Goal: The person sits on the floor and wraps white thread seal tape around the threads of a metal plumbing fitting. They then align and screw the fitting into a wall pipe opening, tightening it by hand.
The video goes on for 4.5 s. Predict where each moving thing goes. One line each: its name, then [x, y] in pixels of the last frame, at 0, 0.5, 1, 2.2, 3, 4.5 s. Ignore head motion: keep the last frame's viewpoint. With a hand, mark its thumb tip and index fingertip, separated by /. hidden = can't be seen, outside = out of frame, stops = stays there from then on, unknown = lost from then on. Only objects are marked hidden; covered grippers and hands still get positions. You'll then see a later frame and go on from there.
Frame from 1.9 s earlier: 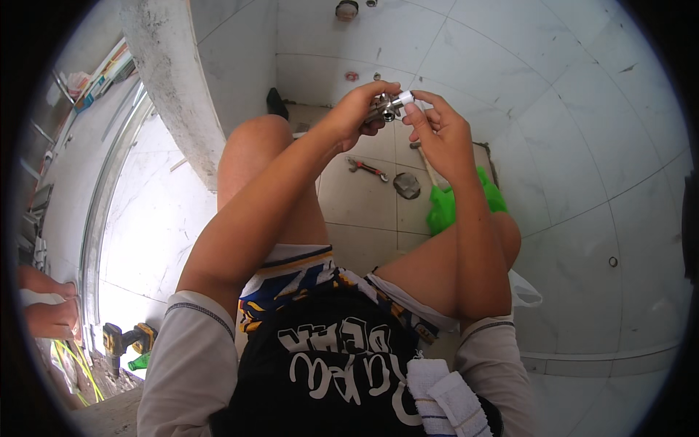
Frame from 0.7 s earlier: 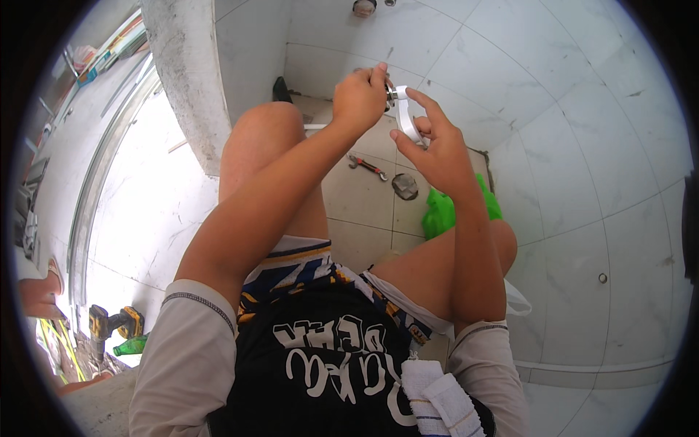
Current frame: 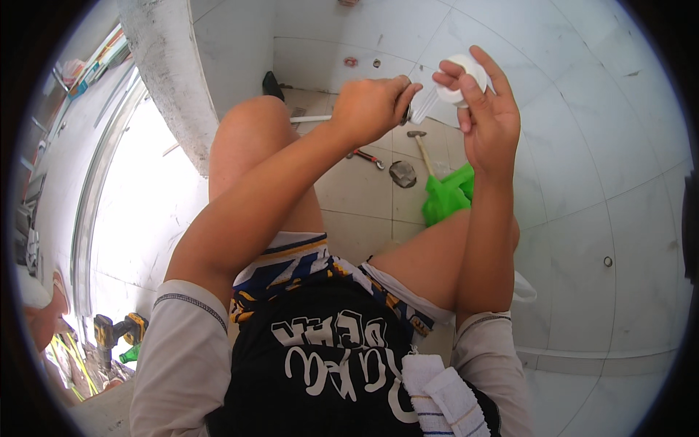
chrome metal plumbing valve fitting: [407, 113] [399, 99] [380, 78] [403, 111] [378, 85] [403, 113]
white thread seal tape roll: [461, 80] [418, 114] [401, 107] [423, 108] [400, 111] [421, 115]
left hand: [415, 88]/[403, 95] [398, 63]/[397, 83] [366, 48]/[373, 71] [408, 79]/[402, 96] [369, 55]/[371, 76] [409, 78]/[402, 94]
right hand: [465, 79]/[470, 52] [413, 82]/[413, 81] [385, 115]/[406, 78] [418, 78]/[417, 85] [387, 115]/[396, 98] [413, 80]/[415, 87]

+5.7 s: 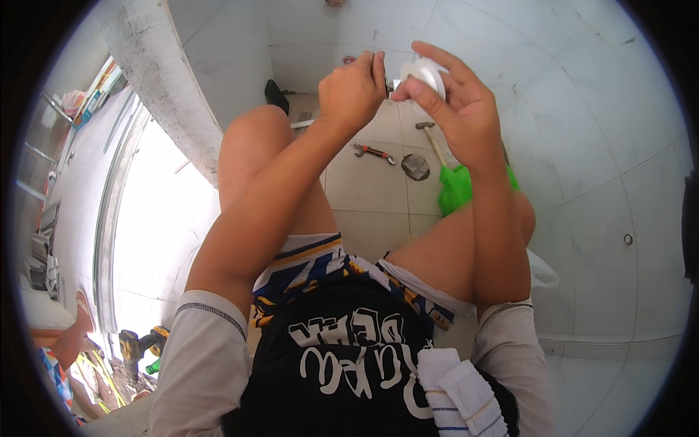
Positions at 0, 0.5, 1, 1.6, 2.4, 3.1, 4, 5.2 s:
chrome metal plumbing valve fitting: [390, 85] [406, 113] [371, 78] [392, 95] [396, 99] [369, 79] stops
white thread seal tape roll: [424, 83] [426, 95] [396, 100] [434, 84] [418, 101] [394, 97] [408, 100] [397, 97]
left hand: [383, 59]/[371, 74] [408, 77]/[404, 93] [355, 49]/[366, 71] [387, 68]/[378, 81] [394, 64]/[390, 82] [351, 53]/[364, 73] [363, 51]/[361, 70] [357, 48]/[368, 71]
right hand: [411, 85]/[413, 50] [423, 69]/[429, 61] [377, 107]/[386, 87] [427, 75]/[423, 49] [405, 78]/[408, 75] [377, 101]/[390, 68] [393, 108]/[400, 57] [380, 91]/[385, 85]

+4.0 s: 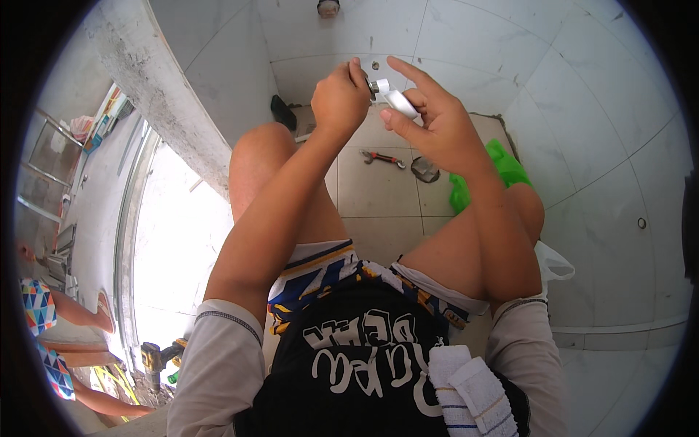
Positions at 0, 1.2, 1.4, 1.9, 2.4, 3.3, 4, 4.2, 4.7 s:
chrome metal plumbing valve fitting: [372, 88] [369, 86] [369, 85] [386, 97] [402, 115] [367, 87] [365, 85] [373, 88] [404, 122]
white thread seal tape roll: [402, 105] [394, 103] [395, 104] [420, 84] [421, 101] [400, 94] [392, 99] [401, 102] [449, 65]
left hand: [357, 61]/[358, 79] [350, 59]/[364, 80] [348, 59]/[361, 79] [377, 70]/[370, 82] [400, 82]/[397, 98] [357, 61]/[372, 77] [343, 60]/[354, 77] [354, 62]/[360, 81] [405, 90]/[397, 102]
right hand: [388, 114]/[390, 64] [376, 99]/[381, 92] [380, 110]/[384, 93] [412, 75]/[413, 55] [414, 76]/[416, 76] [380, 87]/[383, 75] [378, 113]/[385, 82] [383, 109]/[387, 83] [447, 56]/[448, 39]

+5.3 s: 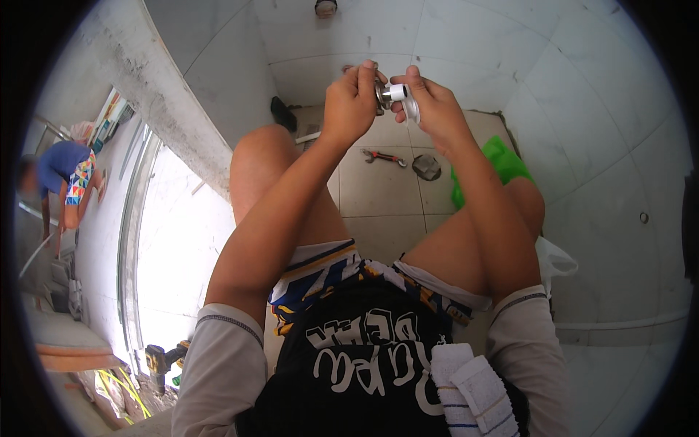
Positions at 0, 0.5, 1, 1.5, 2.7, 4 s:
chrome metal plumbing valve fitting: [383, 96] [363, 88] [371, 87] [402, 114] [371, 89] [381, 93]
white thread seal tape roll: [411, 107] [386, 102] [395, 105] [432, 69] hidden [412, 93]
left hand: [370, 60]/[380, 79] [342, 65]/[359, 83] [349, 60]/[357, 78] [398, 83]/[390, 97] [350, 63]/[365, 82] [367, 69]/[361, 81]
right hand: [397, 75]/[391, 83] [374, 114]/[386, 79] [381, 117]/[384, 81] [433, 56]/[430, 42] [378, 91]/[384, 88] [398, 87]/[400, 67]

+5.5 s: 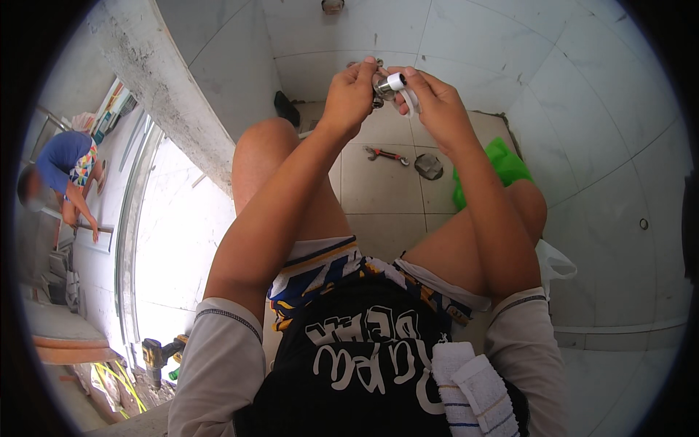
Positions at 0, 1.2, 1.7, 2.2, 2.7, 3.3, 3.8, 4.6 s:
chrome metal plumbing valve fitting: [382, 87] [389, 94] [402, 104] [404, 112] [409, 113] [404, 112] [401, 107] [390, 96]
white thread seal tape roll: [410, 101] [418, 91] [426, 82] [424, 89] [429, 88] [441, 77] [447, 71] [412, 100]
left hand: [371, 56]/[386, 72] [376, 67]/[370, 83] [394, 81]/[386, 91] [397, 85]/[389, 96] [406, 89]/[396, 98] [405, 85]/[397, 97] [400, 80]/[392, 93] [379, 64]/[384, 85]
right hand: [409, 68]/[387, 75] [409, 84]/[408, 63] [427, 69]/[425, 57] [428, 66]/[425, 66] [431, 71]/[428, 63] [447, 56]/[436, 53] [458, 48]/[445, 42] [405, 71]/[397, 76]

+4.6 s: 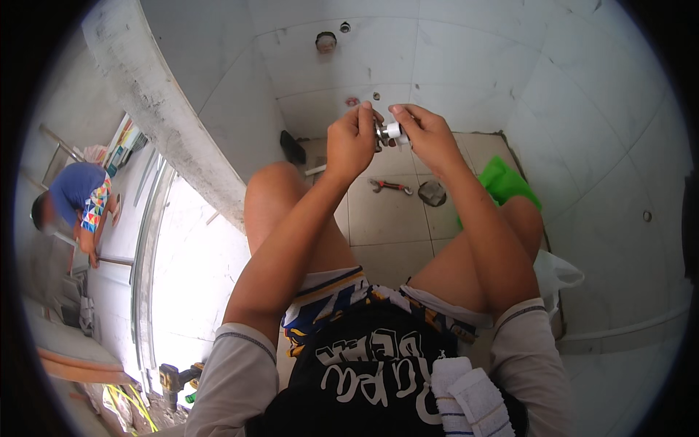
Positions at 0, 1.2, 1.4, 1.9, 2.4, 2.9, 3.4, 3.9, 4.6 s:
chrome metal plumbing valve fitting: [382, 133] [379, 127] [396, 144] [382, 137] [362, 126] [379, 133] [396, 152] [359, 121] [377, 133]
white thread seal tape roll: [403, 134] [408, 127] [427, 103] [405, 138] [387, 140] [411, 122] [419, 123] [387, 133] [401, 126]
left hand: [369, 104]/[377, 123] [365, 105]/[361, 116] [389, 118]/[383, 127] [368, 102]/[379, 122] [343, 103]/[354, 118] [369, 109]/[365, 120] [393, 118]/[395, 136] [341, 101]/[360, 115] [367, 106]/[365, 119]
right hand: [393, 108]/[388, 113] [393, 120]/[388, 98] [430, 93]/[421, 75] [393, 113]/[390, 117] [379, 151]/[380, 133] [402, 108]/[399, 94] [407, 108]/[412, 97] [371, 139]/[377, 121] [392, 126]/[388, 103]

